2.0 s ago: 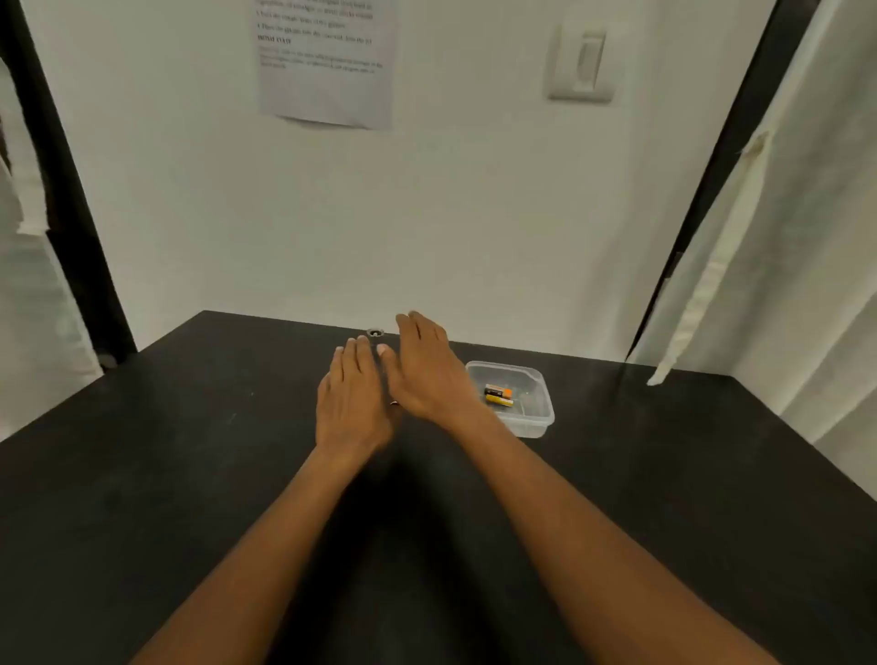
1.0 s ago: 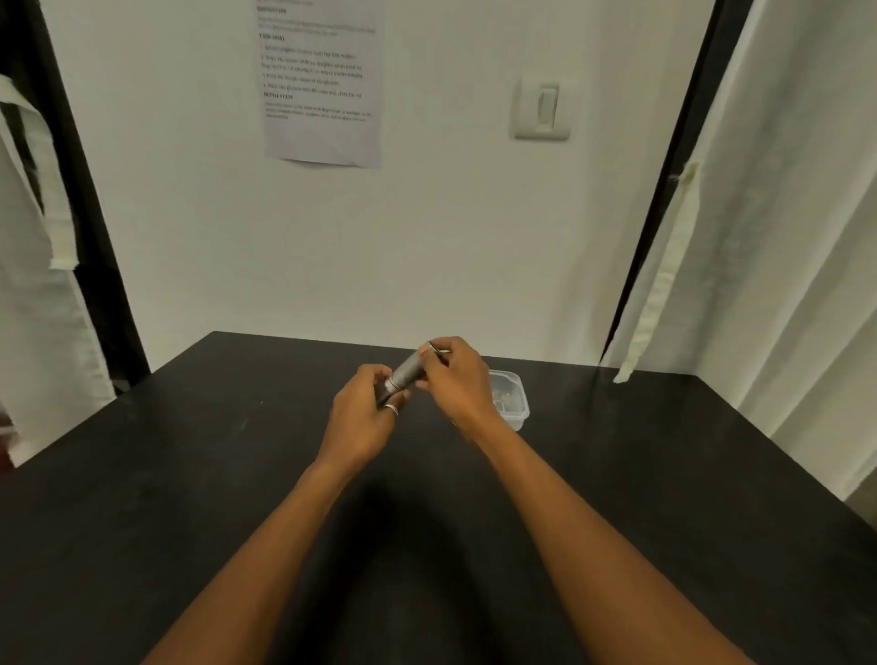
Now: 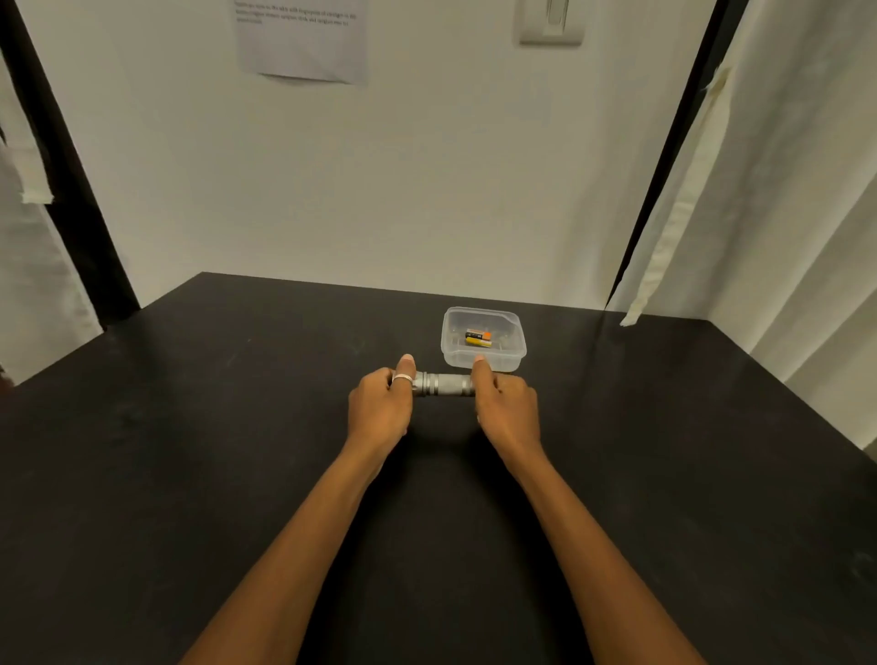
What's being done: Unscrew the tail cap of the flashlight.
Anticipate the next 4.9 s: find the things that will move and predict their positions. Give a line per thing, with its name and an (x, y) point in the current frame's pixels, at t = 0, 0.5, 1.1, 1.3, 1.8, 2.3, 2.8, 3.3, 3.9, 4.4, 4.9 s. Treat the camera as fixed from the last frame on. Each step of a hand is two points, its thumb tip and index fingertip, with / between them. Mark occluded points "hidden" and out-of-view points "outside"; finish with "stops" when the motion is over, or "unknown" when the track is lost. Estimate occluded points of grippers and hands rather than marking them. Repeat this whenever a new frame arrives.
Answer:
silver flashlight body: (433, 384) (427, 374) stops
silver flashlight tail cap: (455, 342) (472, 371) (468, 371) stops
left hand: (404, 354)/(410, 390) (396, 347)/(403, 379) (394, 342)/(401, 373) (392, 343)/(400, 374) stops
right hand: (481, 360)/(474, 407) (469, 360)/(464, 368) (466, 358)/(458, 377) (464, 373)/(460, 361) (463, 371)/(456, 362) (464, 362)/(457, 372) (462, 362)/(455, 374) (461, 372)/(456, 366) (462, 371)/(458, 366) (463, 363)/(457, 374) (464, 362)/(456, 378)

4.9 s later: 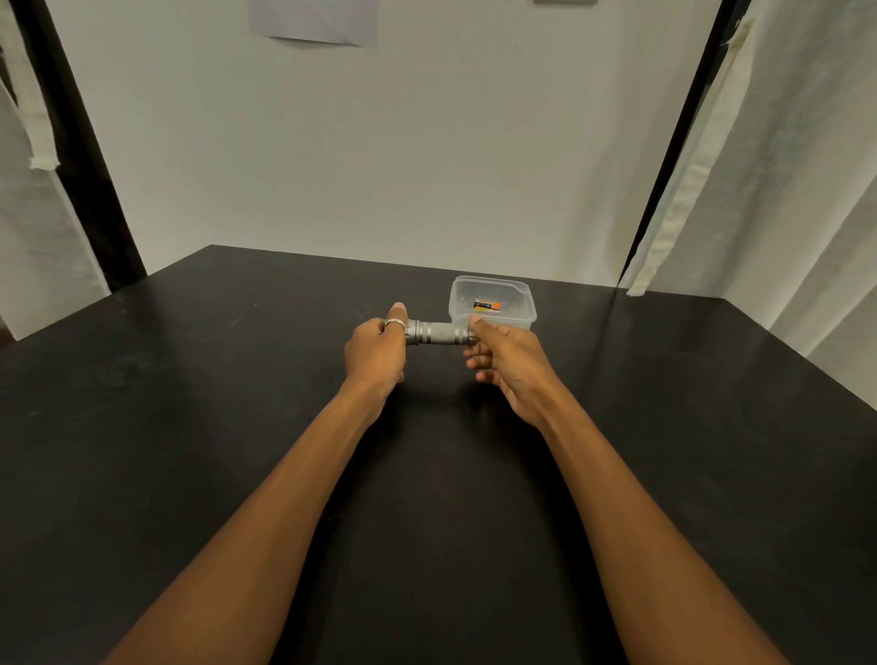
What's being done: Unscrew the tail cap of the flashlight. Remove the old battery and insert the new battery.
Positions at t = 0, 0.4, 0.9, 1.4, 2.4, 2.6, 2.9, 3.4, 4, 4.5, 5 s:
silver flashlight body: (428, 332) (426, 331) (428, 330) (422, 326) (427, 316) (426, 305) (432, 304) (435, 326) (389, 323) stops
silver flashlight tail cap: (473, 333) (472, 331) (476, 330) (489, 348) (484, 371) stops
black battery holder: hidden hidden hidden hidden hidden hidden hidden hidden (495, 307) (493, 313) (474, 337)
black and copper battery: hidden hidden hidden hidden hidden hidden hidden hidden (494, 304) (490, 311) (475, 339)
left hand: (395, 305)/(405, 335) (393, 303)/(405, 333) (393, 304)/(406, 333) (389, 304)/(404, 330) (400, 282)/(410, 313) (415, 273)/(419, 288) (424, 288)/(412, 279) (434, 343)/(437, 311) (408, 330)/(385, 325) (423, 294)/(381, 272) (460, 331)/(477, 343)
right hand: (472, 319)/(464, 337) (467, 323)/(463, 325) (472, 331)/(469, 322) (485, 359)/(478, 342) (462, 331)/(465, 315) (452, 341)/(457, 325) (472, 327)/(471, 314) (478, 324)/(476, 316) (512, 307)/(513, 305) (508, 309)/(509, 305) (482, 316)/(478, 316)

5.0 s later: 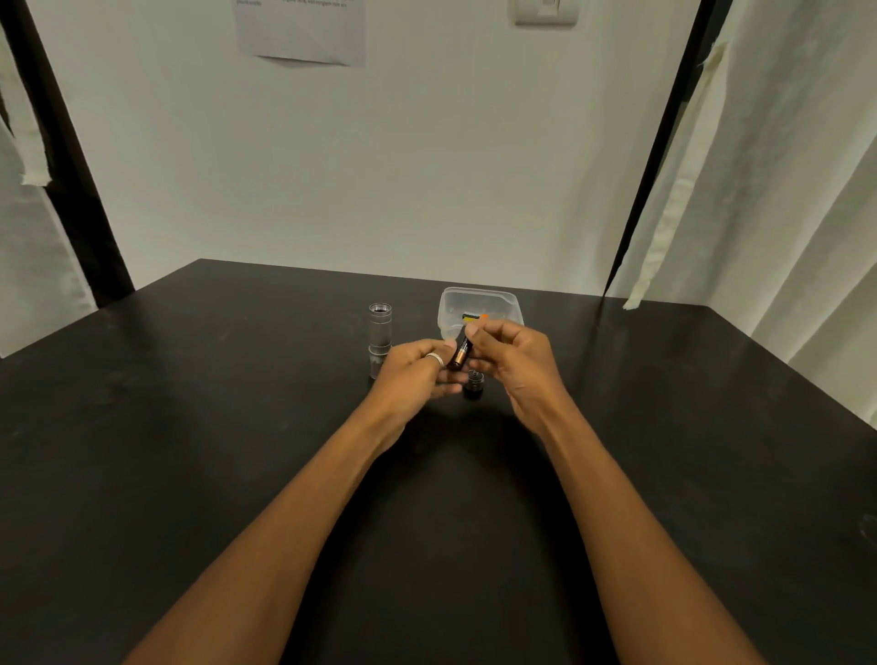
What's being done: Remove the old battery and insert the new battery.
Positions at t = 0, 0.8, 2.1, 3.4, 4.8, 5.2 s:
black battery holder: (462, 348) (444, 343) (439, 355) stops
black and copper battery: (463, 351) (447, 342) hidden (490, 383) hidden hidden
left hand: (448, 343)/(465, 354) (436, 346)/(449, 350) (434, 345)/(449, 356) (436, 345)/(447, 354) (437, 343)/(457, 361) (440, 347)/(453, 368)
right hand: (470, 328)/(465, 328) (439, 360)/(454, 330) (444, 358)/(439, 340) (496, 351)/(500, 386) (438, 365)/(453, 334) (440, 369)/(460, 338)

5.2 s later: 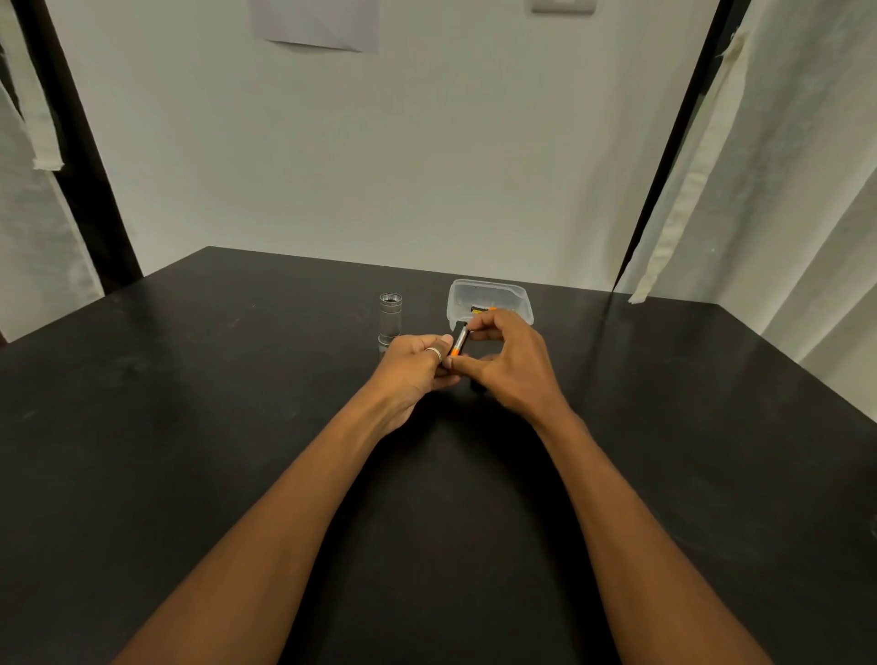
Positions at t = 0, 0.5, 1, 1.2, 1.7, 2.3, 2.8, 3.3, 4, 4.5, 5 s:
silver and orange battery: (459, 341) (458, 342) (463, 343) (461, 342) (482, 314) (494, 349) (503, 376) stops
left hand: (449, 338)/(463, 359) (449, 338)/(464, 355) (451, 339)/(467, 360) (448, 338)/(463, 361) (442, 338)/(459, 354) (443, 337)/(458, 348) (443, 338)/(458, 348) (439, 340)/(454, 340) (453, 335)/(469, 350) (449, 334)/(469, 351) (446, 333)/(462, 352)
right hand: (449, 360)/(470, 330) (456, 351)/(465, 328) (454, 357)/(469, 330) (458, 355)/(464, 331) (491, 308)/(482, 306) (505, 350)/(509, 375) (506, 350)/(516, 386) (499, 332)/(497, 342) (452, 358)/(460, 323) (450, 358)/(460, 332) (451, 352)/(470, 333)

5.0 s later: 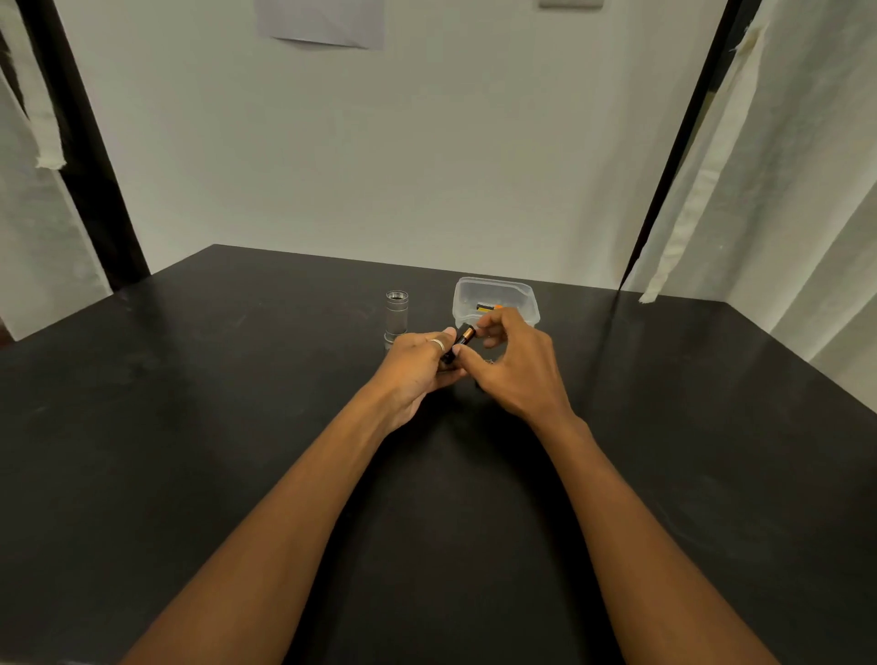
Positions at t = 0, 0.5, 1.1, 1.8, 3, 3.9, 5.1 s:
black and orange battery: (463, 339) (462, 342) (468, 338) (515, 371) stops
yellow battery: (487, 312) (487, 312) (487, 312) (487, 312) (487, 312) (486, 311) (463, 320)
left hand: (453, 331)/(469, 350) (456, 335)/(474, 343) (454, 336)/(472, 346) (454, 333)/(468, 337) (446, 334)/(457, 336) (447, 327)/(456, 323) (449, 327)/(466, 331)
right hand: (458, 350)/(477, 331) (449, 361)/(473, 334) (466, 336)/(479, 326) (523, 361)/(510, 357) (519, 322)/(512, 344) (496, 302)/(497, 296) (467, 312)/(470, 310)

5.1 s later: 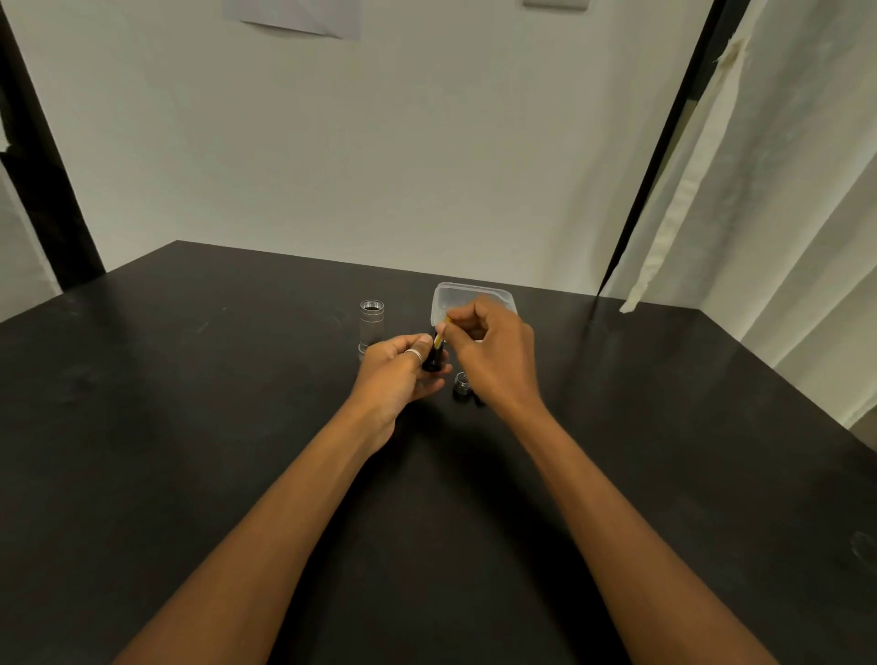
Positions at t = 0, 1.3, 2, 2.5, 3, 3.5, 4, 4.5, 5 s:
black battery holder: (434, 354) (451, 341) (452, 349) (446, 341) (441, 340) stops
black and copper battery: (466, 314) (466, 314) (466, 314) (466, 314) (466, 314) (461, 317) (475, 312) (476, 336) (445, 345)
left hand: (427, 339)/(444, 343) (445, 342)/(454, 342) (443, 349)/(457, 349) (438, 347)/(449, 347) stops
right hand: (445, 324)/(449, 322) (455, 328)/(461, 321) (456, 327)/(458, 321) (481, 299)/(476, 304) (476, 304)/(471, 304) (469, 312)/(474, 309) (479, 310)/(459, 291) (475, 339)/(469, 320) (436, 354)/(434, 348)

